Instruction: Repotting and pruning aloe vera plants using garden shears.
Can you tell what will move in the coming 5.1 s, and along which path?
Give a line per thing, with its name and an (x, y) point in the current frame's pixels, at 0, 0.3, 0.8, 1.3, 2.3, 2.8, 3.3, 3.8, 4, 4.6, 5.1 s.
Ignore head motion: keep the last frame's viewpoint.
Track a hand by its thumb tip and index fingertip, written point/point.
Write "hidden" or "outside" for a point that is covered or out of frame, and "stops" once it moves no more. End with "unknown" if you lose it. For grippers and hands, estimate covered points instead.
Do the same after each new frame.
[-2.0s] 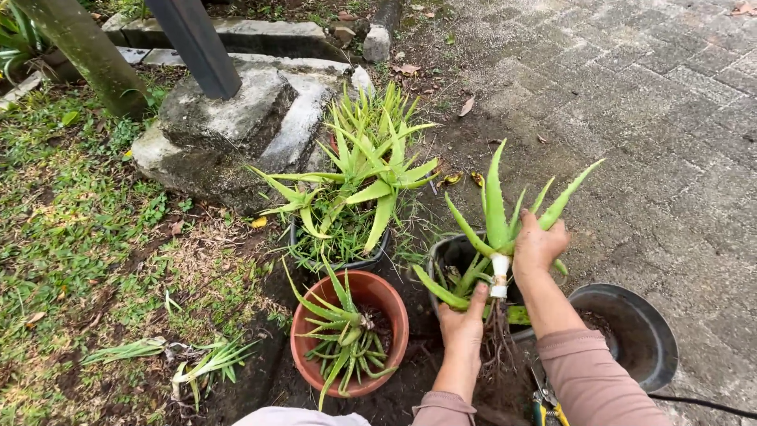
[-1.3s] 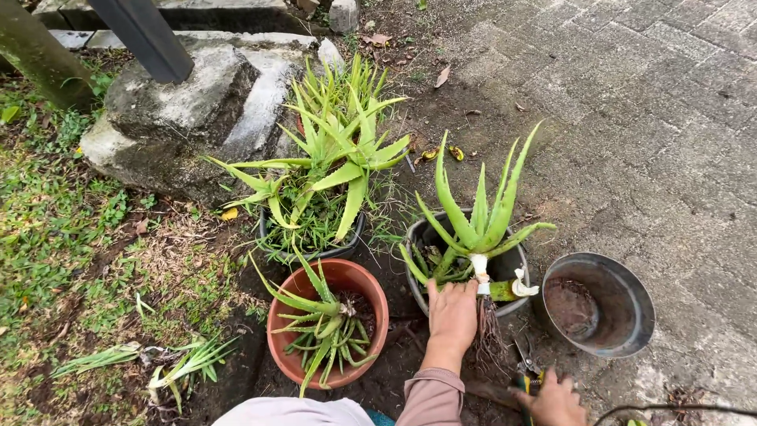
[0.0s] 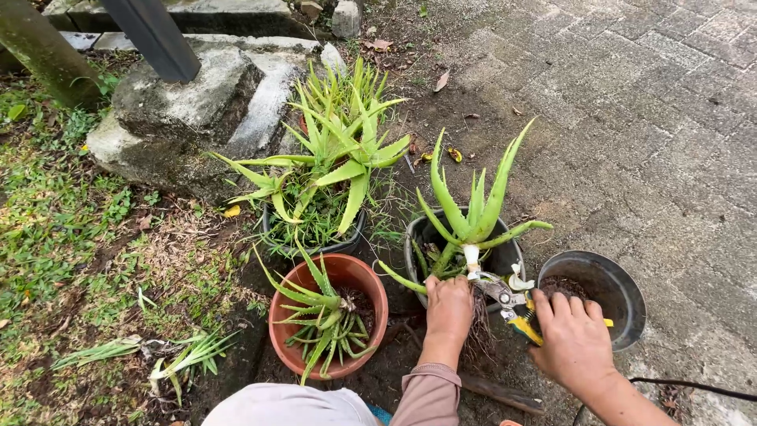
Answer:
large aloe vera plant with bare roots: (471, 234) (471, 234) (471, 234) (470, 237) (504, 190) (408, 191) (402, 186) (417, 192) (406, 198) (409, 188) (391, 179)
garden shears with green and yellow handles: (513, 306) (511, 304) (522, 349) (530, 373) stops
left hand: (466, 287)/(465, 288) (467, 295)/(468, 289) (467, 283)/(461, 280) (460, 279)/(454, 275) (508, 233)/(500, 225) (442, 217)/(430, 210) (438, 208)/(416, 193) (455, 223)/(442, 210) (446, 215)/(434, 208) (451, 224)/(432, 199) (460, 230)/(425, 192)
right hand: (538, 349)/(535, 287) (536, 347)/(540, 301) (512, 377)/(528, 350) (523, 370)/(547, 347) (506, 293)/(509, 266) (452, 244)/(453, 223) (451, 251)/(450, 229) (466, 229)/(466, 219) (466, 255)/(480, 230) (478, 243)/(465, 226) (476, 233)/(468, 217)

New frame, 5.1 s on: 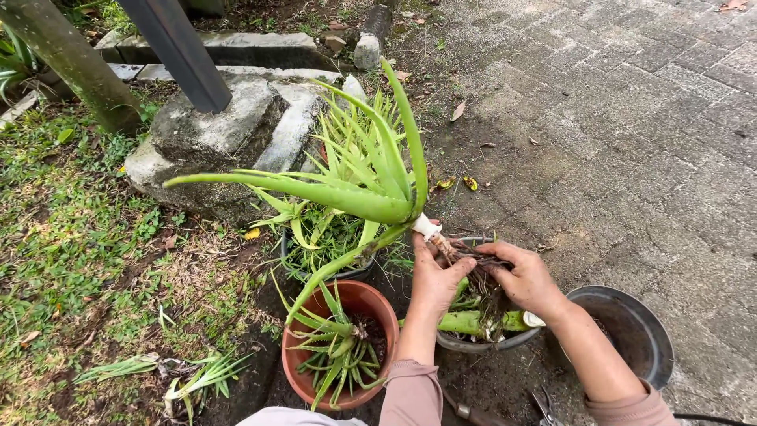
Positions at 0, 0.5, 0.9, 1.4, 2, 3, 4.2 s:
large aloe vera plant with bare roots: (403, 209) (382, 205) (394, 210) (395, 217) (384, 223) (390, 228) (369, 223)
garden shears with green and yellow handles: (548, 415) (548, 415) (548, 415) (548, 415) (548, 415) (548, 415) (551, 368)
left hand: (473, 262)/(438, 222) (455, 250)/(420, 217) (464, 250)/(426, 221) (466, 265)/(428, 216) (464, 265)/(422, 221) (451, 266)/(422, 229) (453, 257)/(412, 232)
right hand: (490, 264)/(481, 248) (518, 271)/(509, 258) (484, 279)/(483, 268) (483, 274)/(487, 255) (486, 272)/(482, 249) (534, 322)/(535, 309) (533, 384)/(514, 349)

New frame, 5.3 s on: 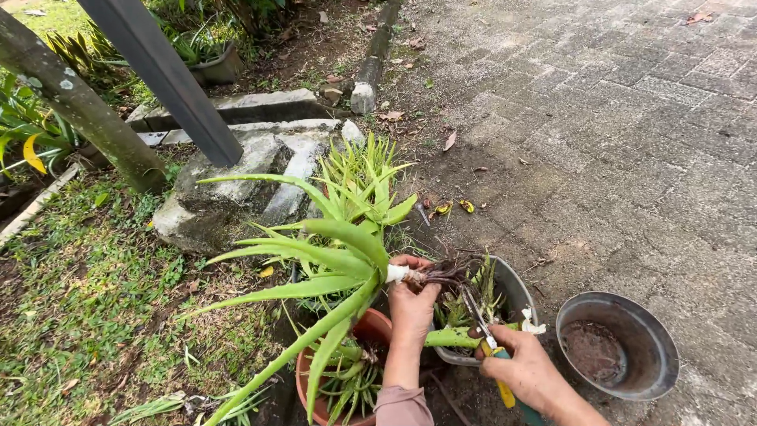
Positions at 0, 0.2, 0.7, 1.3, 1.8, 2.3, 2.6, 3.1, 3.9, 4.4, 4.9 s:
large aloe vera plant with bare roots: (371, 267) (370, 269) (382, 273) (373, 276) (362, 269) (362, 268) (371, 264) (382, 264) (402, 284) (374, 298) (379, 313)
garden shears with green and yellow handles: (490, 342) (492, 339) (486, 331) (511, 311) (508, 322) (480, 331) (484, 324) (477, 326) (493, 321) (486, 307) (500, 315)
left hand: (439, 282)/(418, 261) (439, 286)/(418, 265) (442, 290)/(428, 272) (439, 291)/(419, 269) (436, 281)/(414, 273) (436, 284)/(417, 280) (439, 283)/(414, 278) (445, 288)/(419, 280) (450, 288)/(433, 280) (438, 277)/(429, 271) (437, 279)/(428, 255)
right hand: (487, 366)/(479, 348) (483, 355)/(475, 332) (478, 343)/(475, 325) (510, 327)/(493, 293) (504, 339)/(503, 305) (474, 346)/(481, 314) (475, 336)/(482, 305) (472, 341)/(472, 328) (481, 329)/(478, 327) (475, 322)/(469, 297) (495, 332)/(492, 303)

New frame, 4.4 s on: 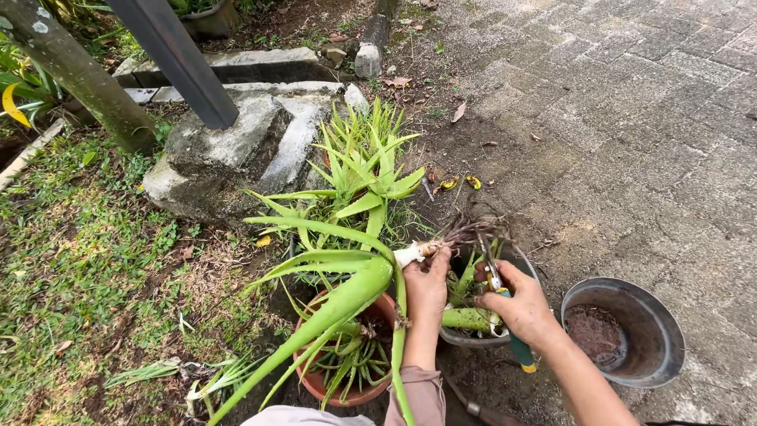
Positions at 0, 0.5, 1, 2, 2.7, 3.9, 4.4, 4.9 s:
large aloe vera plant with bare roots: (378, 271) (383, 286) (402, 270) (407, 292) (461, 316) (458, 326) (461, 332) (465, 332)
garden shears with green and yellow handles: (498, 286) (513, 295) (502, 280) (512, 307) (499, 299) (504, 306) (500, 296) (503, 259)
left hand: (445, 252)/(436, 246) (445, 254)/(436, 229) (451, 268)/(450, 247) (452, 265)/(447, 255) (473, 279)/(476, 282) (461, 295)/(472, 299) (469, 303)/(477, 303) (476, 300)/(478, 300)
right hand: (482, 300)/(478, 274) (503, 311)/(501, 281) (495, 287)/(483, 268) (497, 312)/(522, 283) (485, 306)/(478, 301) (491, 315)/(497, 297) (488, 304)/(486, 263) (496, 274)/(484, 235)

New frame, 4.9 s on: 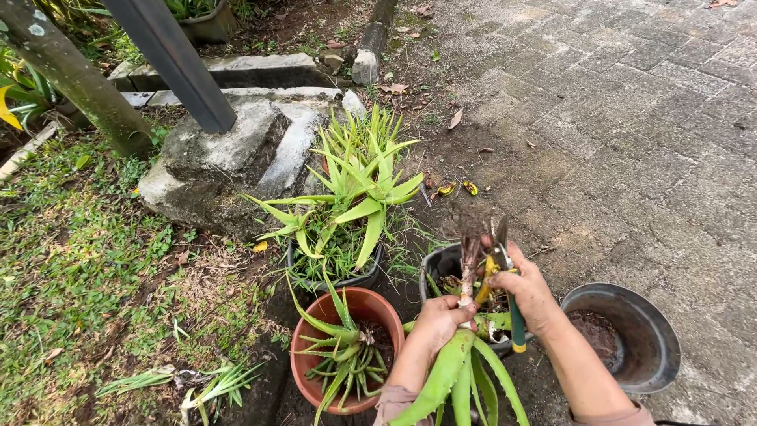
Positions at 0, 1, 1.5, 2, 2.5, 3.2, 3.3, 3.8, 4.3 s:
large aloe vera plant with bare roots: (464, 340) (473, 339) (467, 348) (468, 354) (461, 353) (460, 356) (458, 357) (466, 360) (457, 357)
garden shears with green and yellow handles: (502, 266) (517, 276) (518, 288) (521, 285) (507, 315) (513, 261) (530, 239) (552, 275) (519, 307)
left hand: (474, 307)/(475, 307) (481, 272)/(481, 269) (453, 261)/(459, 267) (460, 271)/(443, 250) (440, 271)/(437, 263) (445, 262)/(435, 262) (444, 261)/(431, 260) (453, 259)/(447, 251) (457, 248)/(452, 244)
right hand: (495, 282)/(483, 242) (512, 295)/(493, 255) (513, 310)/(490, 272) (522, 301)/(500, 265) (499, 326)/(494, 298) (508, 279)/(493, 265) (534, 260)/(511, 247) (538, 295)/(533, 263) (517, 332)/(517, 284)

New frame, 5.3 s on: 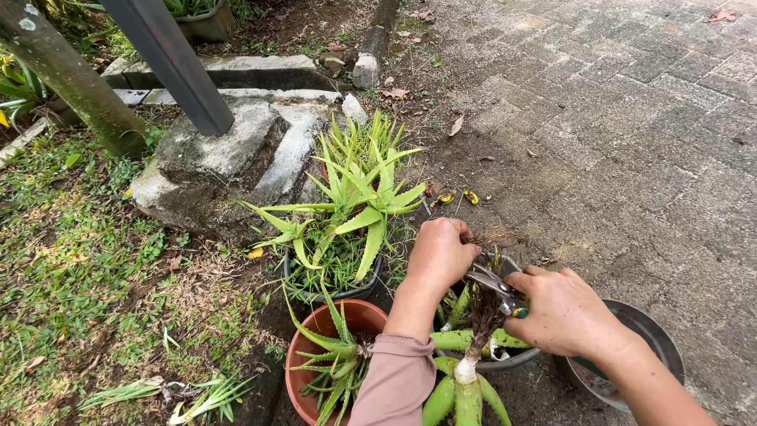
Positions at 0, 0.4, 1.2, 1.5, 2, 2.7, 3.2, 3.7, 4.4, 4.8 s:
large aloe vera plant with bare roots: (466, 379) (468, 380) (464, 398) (461, 397) (443, 337) (470, 381) (470, 379) (470, 367) (285, 277) (286, 284)
garden shears with green and yellow handles: (511, 299) (507, 298) (555, 326) (540, 330) (546, 397) hidden hidden hidden hidden hidden
left hand: (478, 252)/(471, 242) (479, 240)/(471, 231) (472, 388)/(448, 344) (480, 359)/(455, 337) (406, 261)/(407, 268) (483, 306)/(463, 283) (473, 306)/(461, 285) (467, 295)/(461, 289) (228, 301)/(252, 288) (233, 312)/(251, 299)
right hand: (513, 325)/(515, 281) (500, 319)/(507, 292) (544, 327)/(536, 318) (535, 346)/(528, 331) (543, 412)/(528, 384) (468, 233)/(464, 232) (514, 277)/(501, 256) (515, 234)/(510, 226) (528, 242)/(524, 227) (316, 350)/(303, 340)

